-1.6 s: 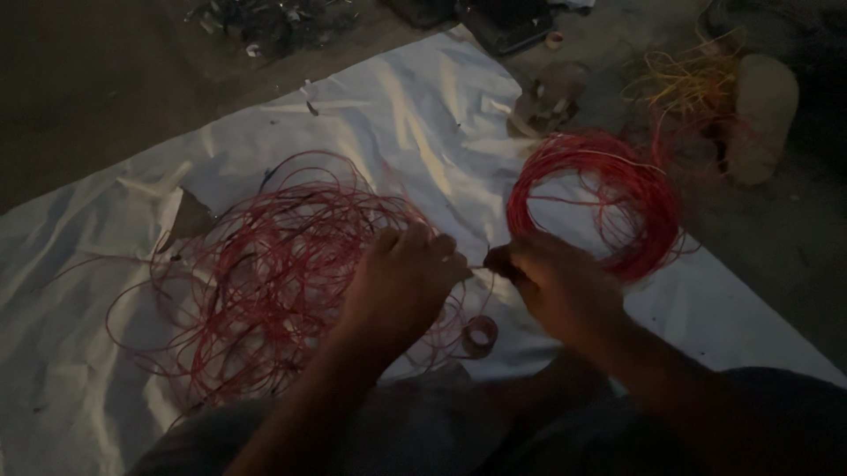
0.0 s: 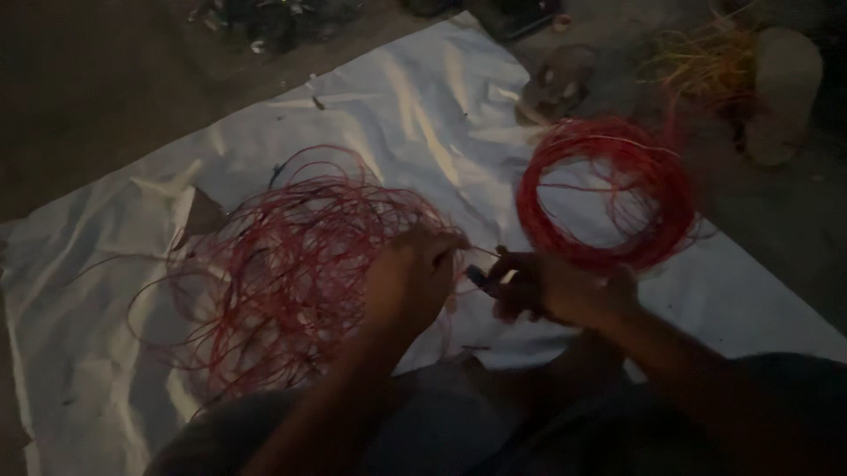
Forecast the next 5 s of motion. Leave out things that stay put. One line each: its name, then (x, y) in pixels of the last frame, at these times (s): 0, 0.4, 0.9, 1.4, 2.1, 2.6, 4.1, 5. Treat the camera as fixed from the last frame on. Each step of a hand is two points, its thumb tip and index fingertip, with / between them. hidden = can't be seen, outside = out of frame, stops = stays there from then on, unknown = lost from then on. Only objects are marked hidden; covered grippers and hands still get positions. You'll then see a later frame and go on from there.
blue electrical tape roll: (482, 280) (501, 282) (494, 278) (486, 267) (444, 331) (449, 323) (466, 255) (459, 243)
red wire strand: (479, 249) (480, 250) (462, 232) (467, 249) (461, 224) (474, 236) (450, 214) (444, 228)
left hand: (451, 251)/(462, 239) (478, 278)/(470, 268) (453, 262)/(448, 248) (468, 262)/(466, 248) (453, 254)/(448, 249) (464, 267)/(458, 260) (439, 248)/(437, 228) (445, 237)/(440, 225)
right hand: (502, 292)/(499, 286) (525, 283)/(508, 277) (518, 286)/(510, 279) (505, 293)/(494, 273) (489, 314)/(486, 300) (439, 336)/(446, 329) (476, 260)/(472, 265) (473, 253)/(464, 251)

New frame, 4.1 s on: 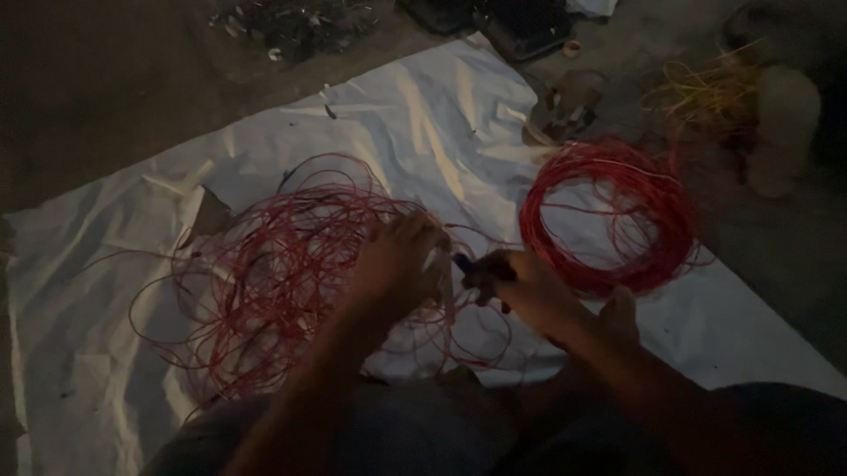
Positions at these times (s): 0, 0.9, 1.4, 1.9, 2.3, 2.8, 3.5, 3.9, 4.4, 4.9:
blue electrical tape roll: (467, 270) (462, 257) (484, 228) (487, 279) (492, 287) (494, 267) (509, 252) (493, 288) (491, 254) (516, 236)
red wire strand: (454, 229) (447, 242) (470, 254) (468, 255) (466, 256) (480, 267) (496, 276) (476, 265) (480, 271) (488, 266)
left hand: (442, 261)/(441, 242) (448, 251)/(443, 239) (460, 261)/(456, 249) (465, 269)/(455, 263) (464, 269)/(458, 273) (473, 278)/(468, 266) (485, 295)/(481, 280) (468, 276)/(467, 264) (471, 289)/(461, 281) (467, 294)/(460, 284)
right hand: (476, 275)/(472, 280) (474, 269)/(465, 265) (513, 245)/(502, 249) (498, 276)/(481, 245) (501, 291)/(474, 258) (513, 258)/(497, 244) (505, 244)/(497, 236) (506, 286)/(490, 257) (508, 256)/(493, 229) (508, 244)/(493, 233)

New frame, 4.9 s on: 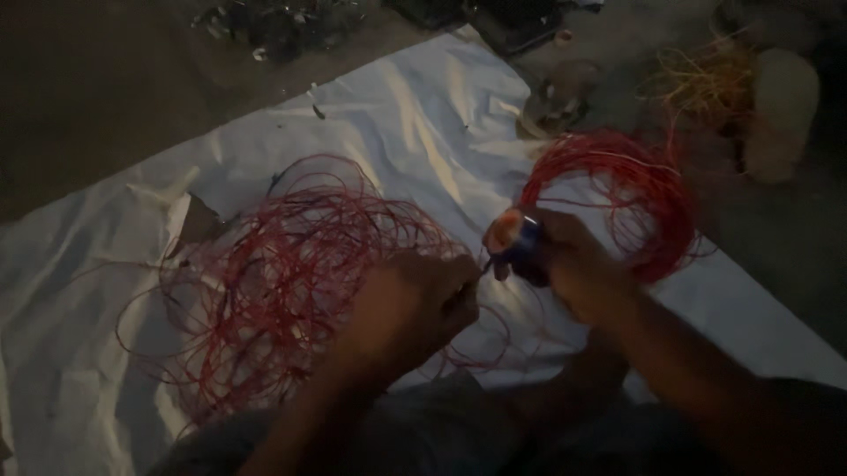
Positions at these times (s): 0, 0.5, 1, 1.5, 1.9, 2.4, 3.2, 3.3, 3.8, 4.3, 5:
blue electrical tape roll: (512, 235) (493, 282) (502, 262) (497, 266) (478, 262) (484, 295) (501, 252) (493, 226) (469, 227) (520, 295) (476, 268)
red wire strand: (484, 268) (473, 282) (470, 272) (473, 263) (460, 271) (460, 269) (472, 268) (466, 251) (453, 248) (492, 269) (492, 290)
left hand: (463, 299)/(455, 289) (462, 301)/(462, 285) (457, 296)/(450, 287) (453, 292)/(450, 276) (448, 289)/(440, 279) (447, 286)/(438, 277) (445, 282)/(457, 260) (438, 268)/(443, 252) (432, 265)/(437, 259) (470, 289)/(483, 262) (477, 265)/(465, 238)
right hand: (504, 245)/(489, 233) (500, 254)/(495, 228) (504, 265)/(488, 240) (520, 253)/(493, 237) (507, 282)/(471, 263) (493, 295)/(480, 267) (513, 254)/(520, 192) (510, 249)/(519, 183) (496, 262)/(482, 229) (542, 280)/(532, 269) (508, 307)/(501, 274)

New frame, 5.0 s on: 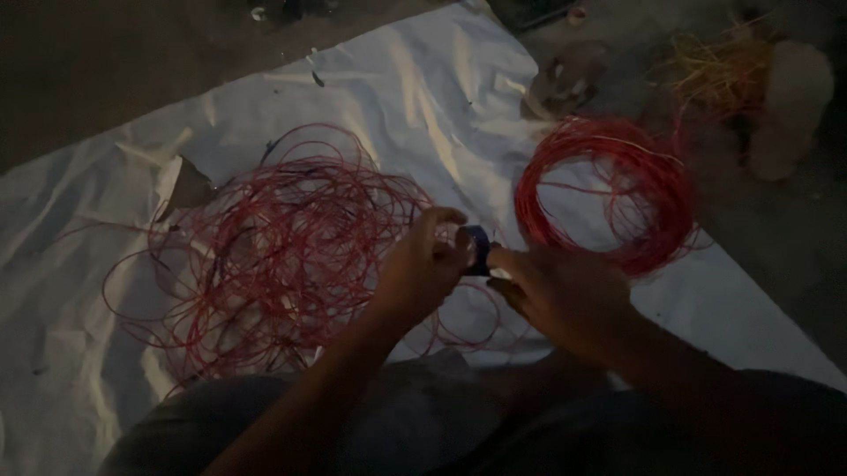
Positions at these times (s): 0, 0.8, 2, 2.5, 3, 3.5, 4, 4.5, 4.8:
blue electrical tape roll: (471, 250) (465, 241) (494, 299) (492, 296) (469, 253) (497, 308) (494, 302) (460, 256) (493, 291)
red wire strand: (486, 272) (479, 272) (505, 272) (508, 259) (502, 271) (506, 271) (502, 267) (476, 274) (479, 265)
left hand: (472, 247)/(461, 218) (461, 252)/(460, 245) (476, 292)/(484, 268) (470, 296)/(482, 257) (452, 256)/(452, 219) (480, 296)/(485, 259) (462, 278)/(475, 251) (455, 257)/(452, 257) (467, 288)/(479, 259)
right hand: (501, 291)/(496, 256) (516, 293)/(511, 272) (524, 293)/(516, 287) (519, 283)/(511, 268) (506, 289)/(500, 254) (519, 290)/(513, 280) (519, 288)/(509, 274) (497, 295)/(492, 275) (516, 278)/(508, 268)

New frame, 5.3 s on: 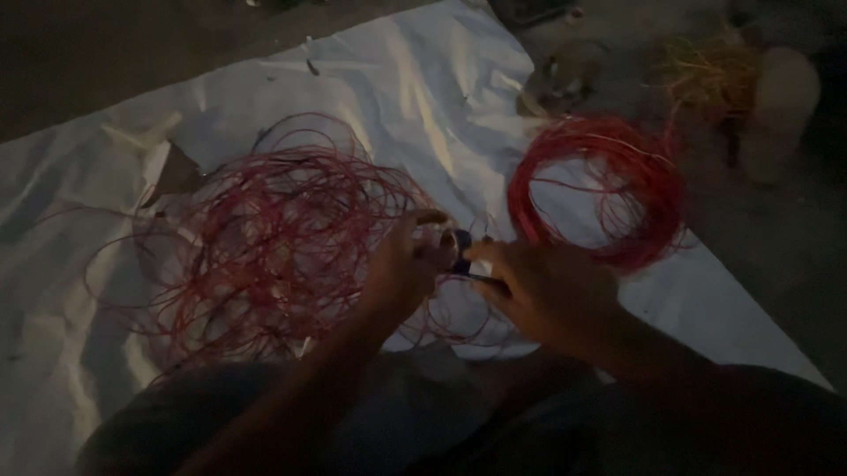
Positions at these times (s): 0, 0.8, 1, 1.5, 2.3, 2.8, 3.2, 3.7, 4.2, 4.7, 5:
blue electrical tape roll: (457, 251) (489, 271) (489, 272) (484, 283) (482, 293) (487, 308) (492, 320) (491, 308) stops
red wire strand: (479, 278) (466, 260) (465, 266) (461, 260) (467, 266) (494, 249) (451, 187) (497, 236) (509, 241) (482, 245) (367, 127)
left hand: (451, 244)/(446, 220) (469, 273)/(468, 256) (470, 281)/(470, 261) (462, 265)/(458, 259) (461, 274)/(461, 277) (480, 258)/(478, 262) (435, 198)/(440, 205) (495, 255)/(496, 242) (488, 250)/(494, 237) (462, 227)/(453, 243) (155, 96)/(153, 99)
right hand: (487, 289)/(484, 260) (471, 283)/(475, 252) (483, 293)/(473, 279) (484, 303)/(475, 273) (480, 273)/(475, 288) (489, 281)/(502, 283) (496, 331)/(501, 317) (513, 234)/(505, 217) (521, 244)/(509, 258) (517, 264)/(514, 252) (599, 185)/(596, 200)

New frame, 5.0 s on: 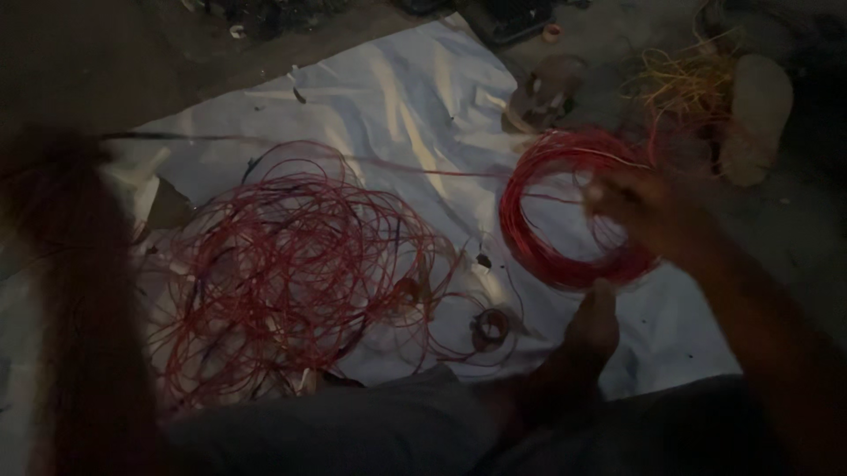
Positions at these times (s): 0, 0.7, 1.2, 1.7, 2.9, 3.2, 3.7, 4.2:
red wire strand: (357, 159) (454, 196) (493, 280) (433, 178) (483, 210) (456, 213) (518, 247) (504, 268)
left hand: (144, 142)/(142, 145) (365, 194)/(375, 187) (450, 274)/(450, 257) (260, 180)/(204, 144) (402, 209)/(405, 220) (330, 191)/(325, 197) (451, 236)/(439, 199) (482, 273)/(487, 266)
right hand: (590, 201)/(588, 214) (559, 235)/(563, 240) (529, 282)/(524, 271) (564, 230)/(562, 231) (572, 226)/(572, 225) (582, 223)/(570, 215) (533, 255)/(531, 251) (521, 270)/(520, 264)

